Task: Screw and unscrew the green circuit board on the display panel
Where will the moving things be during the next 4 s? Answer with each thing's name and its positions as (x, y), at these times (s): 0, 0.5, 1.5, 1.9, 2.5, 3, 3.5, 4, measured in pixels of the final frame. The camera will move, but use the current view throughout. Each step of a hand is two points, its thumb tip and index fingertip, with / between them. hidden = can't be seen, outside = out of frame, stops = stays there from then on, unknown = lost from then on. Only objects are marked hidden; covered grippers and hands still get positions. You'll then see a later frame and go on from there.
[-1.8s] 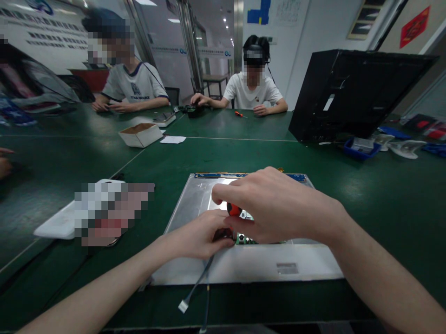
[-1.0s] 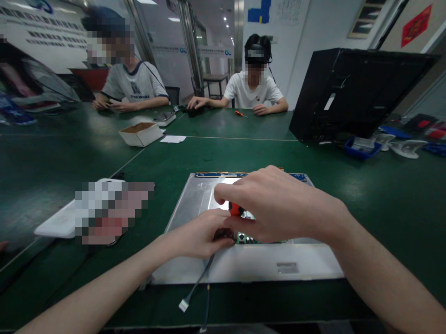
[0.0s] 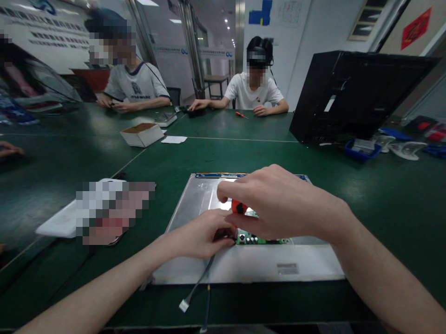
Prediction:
orange and black screwdriver: (238, 207) (238, 209) (248, 195) (265, 175) (282, 183) (288, 181) (293, 173) (292, 175)
left hand: (233, 243)/(237, 240) (233, 241)/(237, 240) (235, 232)/(232, 237) (222, 203)/(228, 207) (240, 196)/(237, 198) (250, 196)/(249, 199) (281, 207)/(283, 209) (279, 209)/(281, 210)
right hand: (233, 213)/(234, 208) (232, 215)/(233, 211) (242, 204)/(240, 197) (268, 178)/(274, 173) (284, 184)/(285, 185) (288, 182)/(288, 182) (297, 174)/(298, 175) (294, 176)/(297, 177)

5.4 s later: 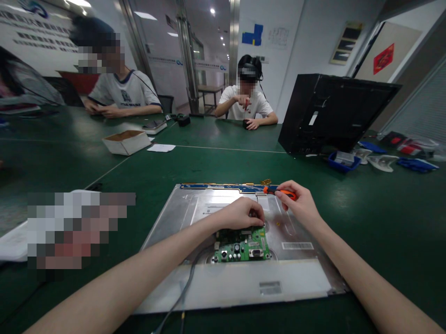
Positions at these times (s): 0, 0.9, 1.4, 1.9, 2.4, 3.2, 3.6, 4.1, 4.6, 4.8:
orange and black screwdriver: (275, 192) (292, 190) (285, 200) (281, 201) (280, 202) (275, 207) stops
right hand: (274, 194)/(278, 193) (295, 190)/(315, 167) (283, 205)/(294, 182) (280, 205)/(288, 182) (278, 206)/(286, 182) (274, 212)/(278, 188) (273, 211)/(284, 186) (274, 212)/(280, 186) stops

